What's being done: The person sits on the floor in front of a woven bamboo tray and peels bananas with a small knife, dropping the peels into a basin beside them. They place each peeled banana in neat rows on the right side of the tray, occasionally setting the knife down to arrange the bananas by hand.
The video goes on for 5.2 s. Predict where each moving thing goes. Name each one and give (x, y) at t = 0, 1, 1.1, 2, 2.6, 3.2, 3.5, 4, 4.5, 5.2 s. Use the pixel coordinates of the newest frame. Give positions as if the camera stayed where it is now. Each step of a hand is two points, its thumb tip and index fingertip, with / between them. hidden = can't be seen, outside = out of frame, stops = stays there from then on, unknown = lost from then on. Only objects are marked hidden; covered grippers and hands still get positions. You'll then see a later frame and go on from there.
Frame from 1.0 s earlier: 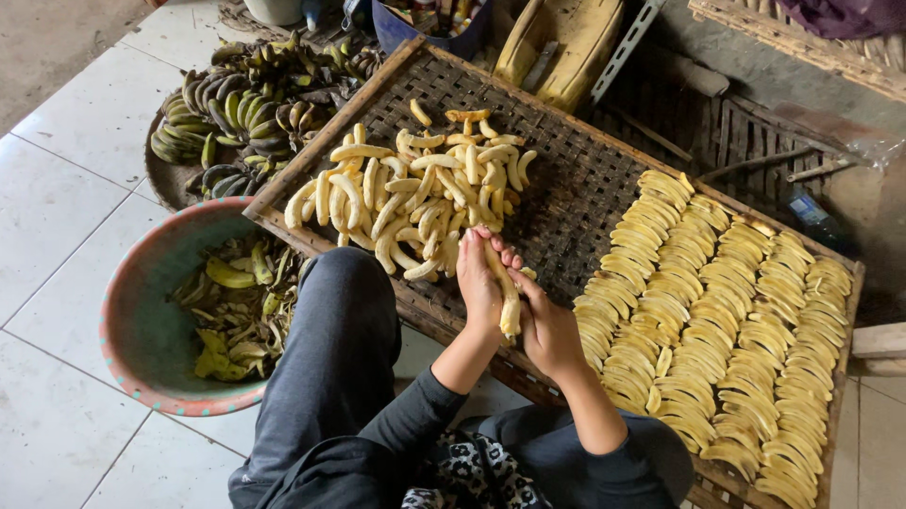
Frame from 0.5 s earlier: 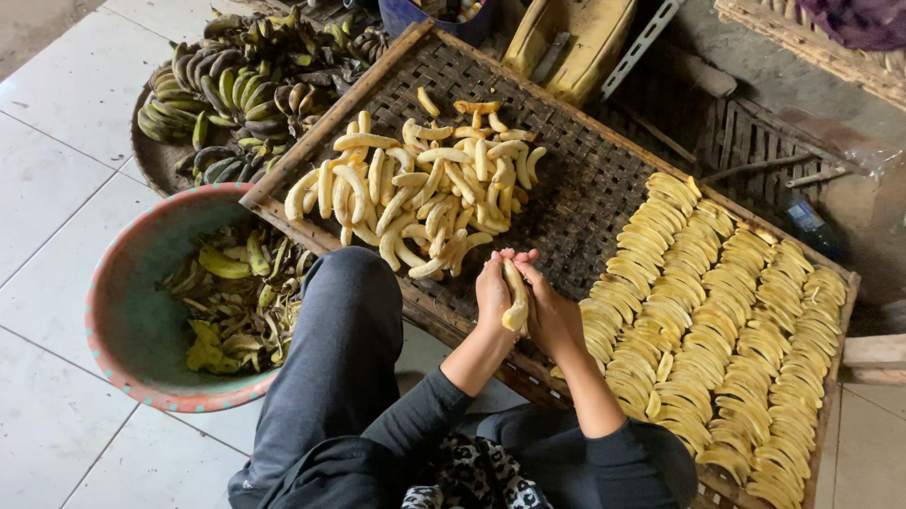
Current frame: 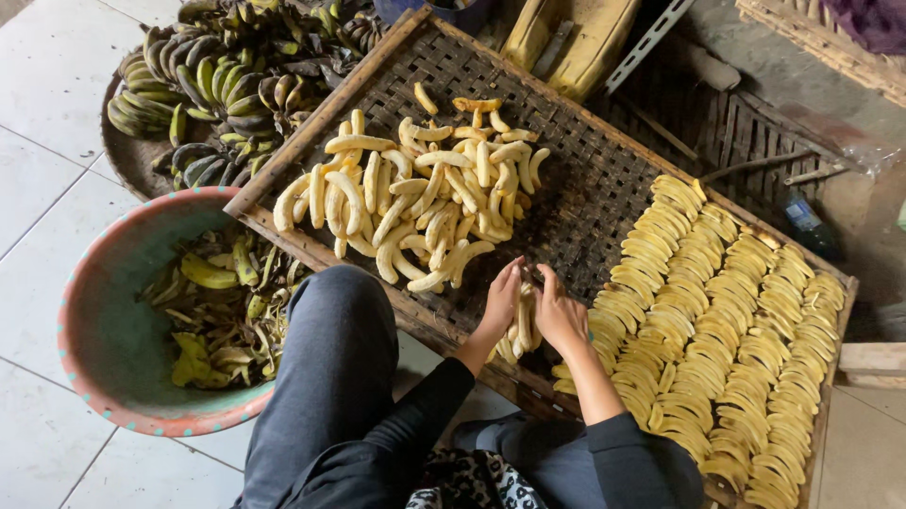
small knife with teal handle: (535, 280) (555, 308) (553, 310) (528, 335) (543, 317) (553, 305) (558, 299) (557, 282) (553, 283) (539, 301)
peeled banana: (440, 273) (482, 279) (495, 283) (501, 278) (533, 314) (531, 321) (507, 323) (520, 313) stops
peeled banana: (469, 256) (469, 256) (469, 256) (469, 256) (469, 256) (469, 256) (469, 256) (469, 256) (459, 239) (486, 259)
left hand: (520, 254)/(528, 242) (469, 263)/(461, 237) (468, 259)/(464, 233) (459, 234)/(473, 216) (505, 257)/(521, 247) (505, 276)/(523, 271) (526, 285)/(537, 274) (530, 269)/(512, 243) (471, 229)/(465, 208) (491, 260)/(492, 238)
right hand: (536, 288)/(544, 259) (544, 283)/(540, 276) (549, 283)/(527, 283) (533, 346)/(531, 310) (540, 326)/(540, 293) (532, 300)/(533, 278) (545, 289)/(560, 253) (560, 285)/(583, 253) (554, 289)/(575, 255) (527, 281)/(533, 261)

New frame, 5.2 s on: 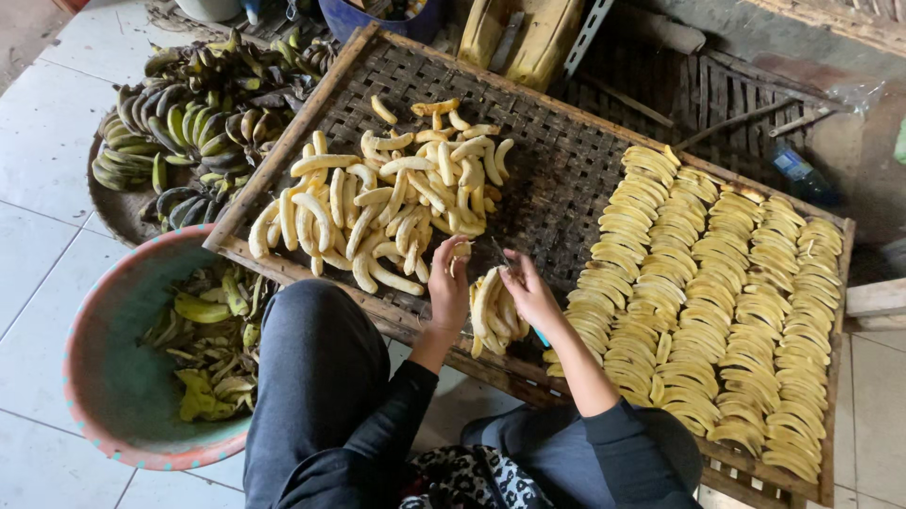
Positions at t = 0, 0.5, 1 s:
small knife with teal handle: (520, 290) (527, 321) (528, 321)
peeled banana: (459, 256) (477, 250) (490, 279)
left hand: (461, 257)/(457, 234) (444, 227)/(455, 204) (457, 238)/(471, 214)
right hand: (504, 272)/(509, 252) (503, 316)/(498, 298) (503, 317)/(504, 314)

